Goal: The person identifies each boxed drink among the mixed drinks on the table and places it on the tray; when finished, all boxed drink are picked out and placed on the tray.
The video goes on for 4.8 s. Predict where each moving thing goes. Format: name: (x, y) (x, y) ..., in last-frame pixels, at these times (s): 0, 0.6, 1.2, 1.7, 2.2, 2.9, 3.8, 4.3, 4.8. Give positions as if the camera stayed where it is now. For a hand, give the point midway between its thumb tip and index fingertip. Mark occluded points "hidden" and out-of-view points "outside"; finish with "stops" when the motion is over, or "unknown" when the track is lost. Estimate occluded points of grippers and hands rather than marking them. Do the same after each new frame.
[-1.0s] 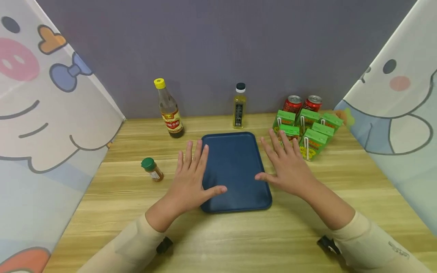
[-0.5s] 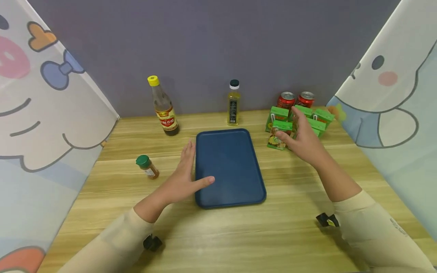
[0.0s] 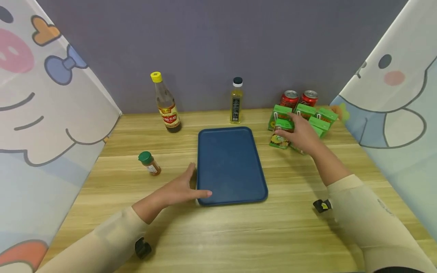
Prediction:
green juice box: (281, 134) (278, 134) (245, 124) (222, 131) (214, 130) stops
green juice box: (315, 133) (315, 133) (315, 133) (315, 133) (315, 133) (315, 133) (304, 136) (295, 135) (277, 128)
left hand: (199, 178) (201, 190) unknown
right hand: (284, 121) (281, 124) (246, 115) (218, 122) (209, 121) (237, 109) (311, 128) (301, 127) (281, 119)

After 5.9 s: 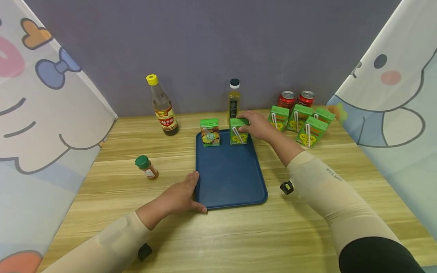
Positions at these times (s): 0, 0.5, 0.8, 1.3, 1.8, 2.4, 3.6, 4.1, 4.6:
green juice box: (278, 118) (278, 118) (278, 118) (277, 123) (276, 128) (265, 137) (211, 152) stops
right hand: (237, 123) (259, 100) (279, 99) (282, 111) (281, 118) (268, 127) (209, 145) (233, 122) (303, 105)

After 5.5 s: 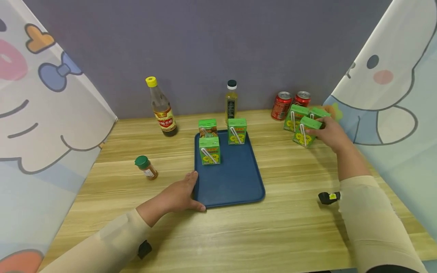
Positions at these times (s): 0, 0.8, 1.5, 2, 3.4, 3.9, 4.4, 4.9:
green juice box: (307, 132) (268, 132) (238, 146) stops
green juice box: (296, 118) (296, 118) (296, 118) (296, 118) (293, 120) (288, 127) (275, 124) (256, 125)
right hand: (314, 125) (273, 125) (240, 140) (244, 133) (299, 113) (292, 118) (279, 115) (258, 116)

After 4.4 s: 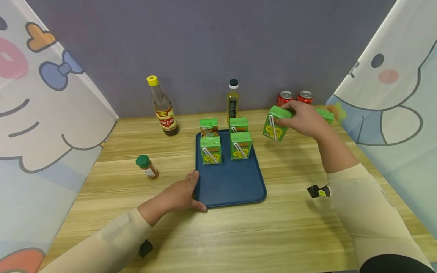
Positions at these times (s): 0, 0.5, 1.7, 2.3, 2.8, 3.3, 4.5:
green juice box: (277, 124) (258, 125) (216, 172) stops
green juice box: (326, 116) (326, 116) (326, 116) (326, 116) (326, 116) (326, 116) (307, 127)
right hand: (281, 115) (259, 116) (213, 168) (221, 146) (292, 88) (334, 91) (313, 121)

